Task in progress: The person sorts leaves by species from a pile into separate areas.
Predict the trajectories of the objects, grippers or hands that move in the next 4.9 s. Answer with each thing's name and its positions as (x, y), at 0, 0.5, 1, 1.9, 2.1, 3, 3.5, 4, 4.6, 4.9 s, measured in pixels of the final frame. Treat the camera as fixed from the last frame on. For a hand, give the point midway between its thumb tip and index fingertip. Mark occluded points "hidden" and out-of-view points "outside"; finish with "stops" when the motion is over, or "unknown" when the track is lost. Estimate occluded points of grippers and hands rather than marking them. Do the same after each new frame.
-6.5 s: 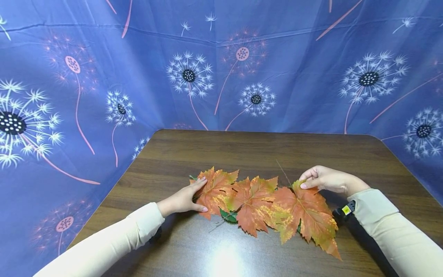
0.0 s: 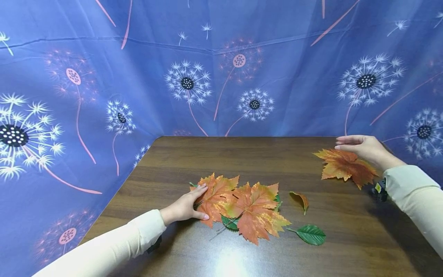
right hand: (341, 143) (329, 146) (323, 147) (307, 147) (300, 150) (275, 167) (268, 178) (265, 190) (269, 195) (268, 194)

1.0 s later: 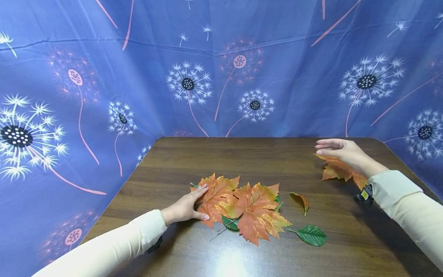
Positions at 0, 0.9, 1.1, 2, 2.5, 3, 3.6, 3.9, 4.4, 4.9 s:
right hand: (323, 148) (307, 147) (300, 150) (275, 167) (268, 178) (266, 190) (269, 196) (268, 195) stops

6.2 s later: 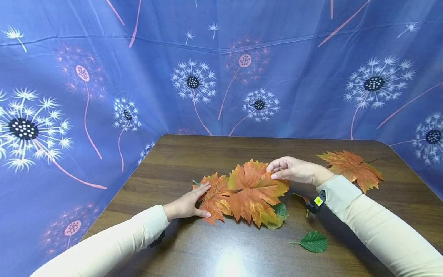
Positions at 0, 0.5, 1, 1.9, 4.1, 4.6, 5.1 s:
orange maple leaf: (256, 192) (259, 182) (264, 172) (284, 155) (327, 167) (326, 169) (324, 171)
right hand: (276, 177) (281, 170) (286, 163) (310, 152) (350, 165) unknown

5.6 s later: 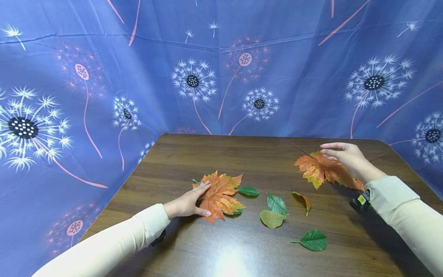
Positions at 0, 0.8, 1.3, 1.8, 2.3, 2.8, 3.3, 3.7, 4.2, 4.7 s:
orange maple leaf: (221, 195) (221, 195) (221, 195) (221, 195) (221, 195) (220, 197) (219, 197) (220, 198) (223, 191) (238, 174)
right hand: (327, 149) (286, 148) (262, 158) (240, 166) (233, 175) (226, 184) (225, 185) (224, 184) (231, 175) (248, 160)

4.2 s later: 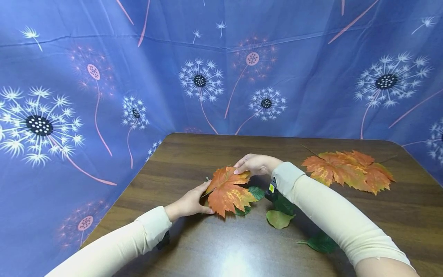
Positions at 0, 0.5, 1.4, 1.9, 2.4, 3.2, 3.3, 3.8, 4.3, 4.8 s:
orange maple leaf: (229, 190) (244, 173) (276, 155) (294, 150) (304, 150) (320, 151) (319, 151) (316, 151) (307, 155) (307, 155)
right hand: (237, 175) (254, 160) (296, 142) (317, 139) unknown

